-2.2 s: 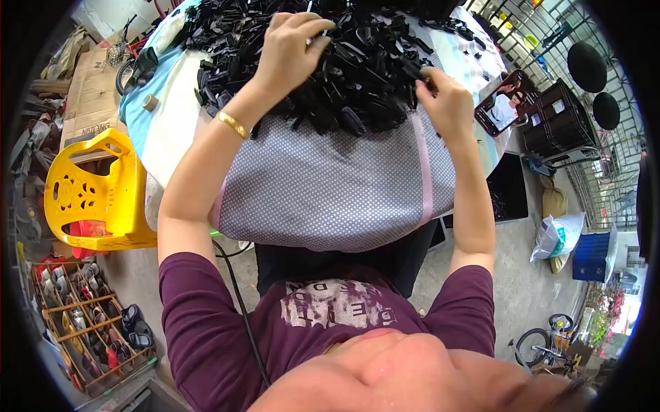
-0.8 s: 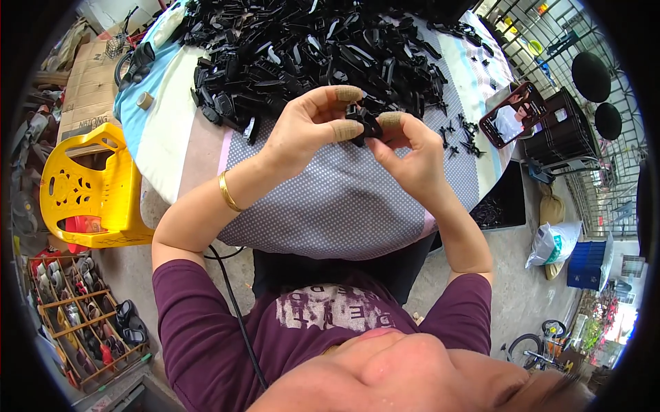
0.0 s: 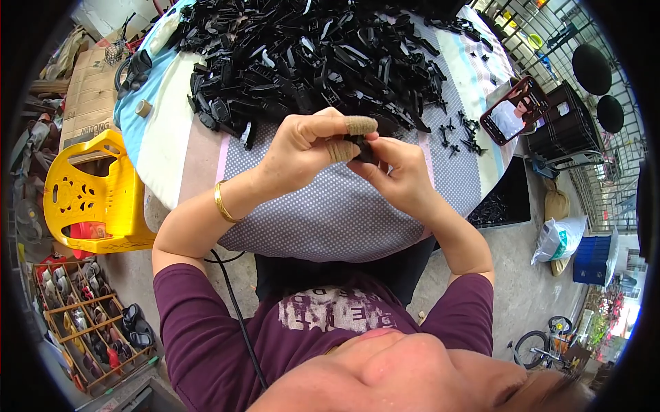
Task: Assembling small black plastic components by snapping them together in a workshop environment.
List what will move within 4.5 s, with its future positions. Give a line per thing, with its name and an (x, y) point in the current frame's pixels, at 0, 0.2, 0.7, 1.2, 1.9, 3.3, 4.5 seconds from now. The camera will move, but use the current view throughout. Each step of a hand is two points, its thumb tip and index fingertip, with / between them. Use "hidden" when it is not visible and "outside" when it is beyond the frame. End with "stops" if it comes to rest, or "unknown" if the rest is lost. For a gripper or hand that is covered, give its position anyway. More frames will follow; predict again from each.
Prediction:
black plastic clip: (362, 147) (363, 154) (377, 199) stops
black plastic clip: hidden hidden hidden (361, 111) (362, 129) (366, 194) (366, 194)
black plastic clip: hidden hidden hidden hidden hidden (361, 147) (356, 129)
left hand: (351, 151)/(370, 121) (354, 161)/(376, 136) (367, 156)/(372, 124) (365, 125)/(365, 105) (354, 138)/(360, 112) (350, 148)/(356, 138) (337, 116)/(352, 106)
right hand: (352, 164)/(361, 155) (351, 175)/(359, 155) (415, 123)/(419, 112) (414, 120)/(406, 107) (372, 131)/(371, 123) (419, 102)/(424, 91) (370, 125)/(358, 127)

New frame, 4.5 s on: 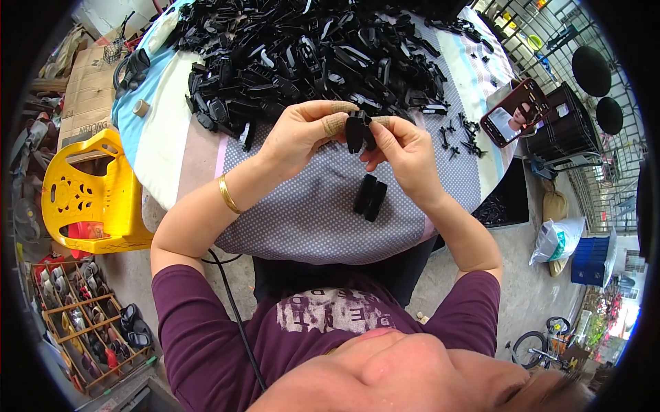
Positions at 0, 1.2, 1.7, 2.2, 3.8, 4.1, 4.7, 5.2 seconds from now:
black plastic clip: (357, 131) (365, 146) (371, 176) (333, 223) stops
black plastic clip: hidden hidden hidden hidden (388, 139) (382, 151) (367, 183) (367, 183)
black plastic clip: hidden hidden hidden hidden hidden hidden (388, 141) (381, 116)
left hand: (338, 118)/(353, 108) (358, 147)/(370, 132) (372, 190)/(382, 151) (381, 152)/(373, 136) (375, 128)/(386, 108) (379, 149)/(392, 124) (375, 145)/(380, 129) (376, 126)/(376, 101)
right hand: (371, 128)/(359, 129) (363, 159)/(369, 145) (437, 114)/(438, 104) (414, 136)/(405, 117) (377, 158)/(379, 153) (390, 167)/(386, 151) (429, 113)/(430, 97) (391, 126)/(386, 113)

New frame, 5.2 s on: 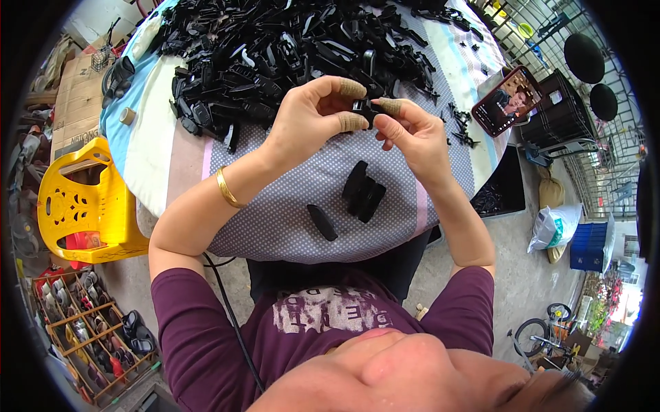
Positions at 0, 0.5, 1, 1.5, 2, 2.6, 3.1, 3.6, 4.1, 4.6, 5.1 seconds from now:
black plastic clip: (364, 110) (364, 112) (371, 118) (365, 151) (351, 200) stops
black plastic clip: hidden hidden hidden hidden hidden (351, 89) (351, 89) (355, 97) (357, 106) (359, 160) (334, 159)
left hand: (360, 121)/(359, 94) (360, 121)/(360, 95) (356, 115)/(364, 87) (360, 133)/(372, 108) (339, 139)/(342, 124) (346, 94)/(348, 82) (328, 78)/(348, 70) (346, 104)/(353, 82) (347, 104)/(358, 85) (368, 171)/(373, 145) (342, 121)/(362, 105)
right hand: (375, 120)/(371, 106) (374, 124)/(377, 106) (363, 127)/(372, 113) (382, 133)/(378, 124) (413, 90)/(413, 78) (392, 75)/(373, 63) (368, 94)/(356, 83) (368, 99)/(362, 93) (348, 121)/(356, 109) (397, 69)/(385, 56) (389, 78)/(394, 63)

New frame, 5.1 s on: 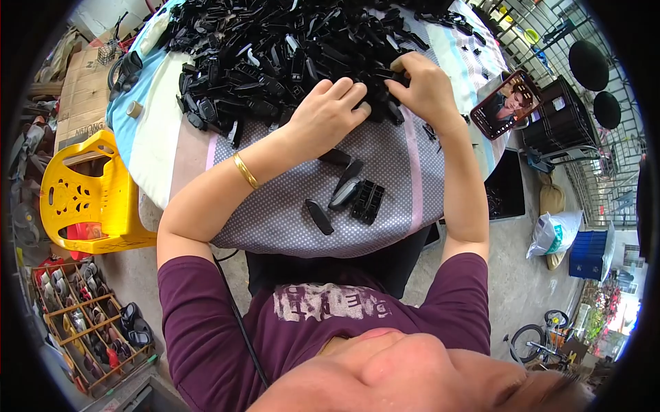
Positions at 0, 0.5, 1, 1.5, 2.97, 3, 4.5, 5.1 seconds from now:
black plastic clip: hidden (350, 91) (346, 86) (350, 89) (360, 186) stops
black plastic clip: hidden hidden hidden hidden (347, 82) (348, 81) (351, 94) (362, 172)
left hand: (343, 120)/(363, 105) (341, 97)/(347, 86) (330, 77)/(340, 68) (341, 89)/(352, 69) (345, 93)/(339, 72) (344, 90)/(338, 70) (345, 99)/(352, 80) (371, 134)/(379, 118)
right hand: (390, 79)/(395, 66) (372, 82)/(369, 64) (354, 99)/(355, 79) (346, 106)/(351, 98) (351, 95)/(355, 74) (353, 94)/(357, 72) (351, 112)/(354, 98) (376, 78)/(383, 68)

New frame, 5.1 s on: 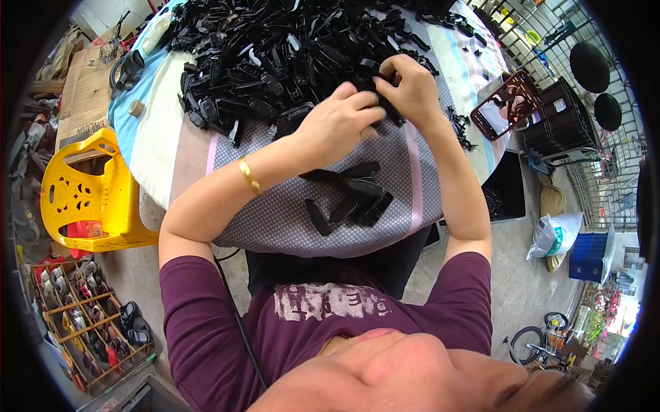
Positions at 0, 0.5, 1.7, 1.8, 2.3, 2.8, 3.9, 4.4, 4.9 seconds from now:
black plastic clip: hidden (329, 76) (352, 90) (354, 92) (382, 155) stops
black plastic clip: hidden hidden hidden hidden hidden (371, 97) (343, 87) (346, 96) (357, 167)
left hand: (371, 135)/(379, 119) (349, 87)/(342, 73) (340, 87)/(351, 71) (342, 90)/(353, 73) (378, 146)/(387, 126) (372, 105)/(376, 86) (337, 95)/(337, 73) (335, 95)/(346, 75) (367, 176)/(380, 151)
right hand: (376, 79)/(383, 69) (383, 79)/(374, 61) (343, 108)/(347, 99) (344, 110)/(348, 99) (381, 76)/(384, 66) (382, 77)/(380, 67) (350, 104)/(348, 80) (338, 112)/(349, 105) (394, 70)/(397, 61)

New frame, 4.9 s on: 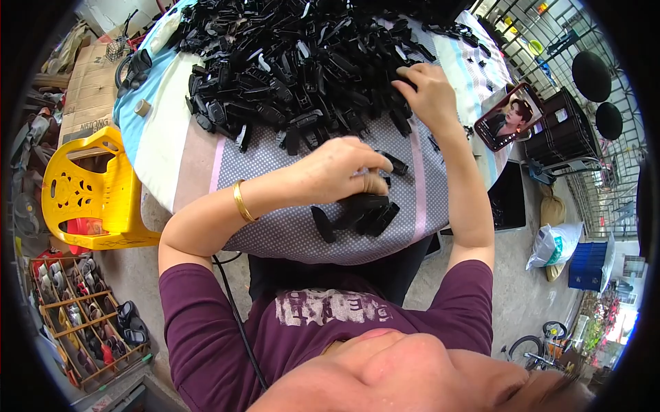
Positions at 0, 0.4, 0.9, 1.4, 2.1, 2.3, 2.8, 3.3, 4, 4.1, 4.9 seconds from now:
black plastic clip: (363, 175) (345, 183) stops
black plastic clip: hidden hidden (352, 90) (348, 88) (352, 100) (355, 103) (362, 170) stops
black plastic clip: hidden hidden hidden hidden hidden hidden hidden (375, 113) (353, 96) (353, 96) (360, 134)
left hand: (372, 185)/(386, 160) (352, 129)/(361, 120) (350, 106)/(350, 84) (339, 92)/(341, 66) (339, 97)/(350, 78) (340, 101)/(351, 82) (385, 143)/(395, 131) (378, 133)/(374, 108) (346, 102)/(349, 76) (346, 102)/(349, 76) (371, 151)/(386, 102)
right hand: (400, 79)/(403, 71) (402, 77)/(406, 63) (357, 101)/(360, 79) (357, 107)/(359, 77) (345, 121)/(350, 110) (348, 123)/(353, 108) (399, 85)/(403, 75) (404, 79)/(403, 69) (360, 99)/(357, 94) (359, 101)/(358, 94) (401, 97)/(405, 89)

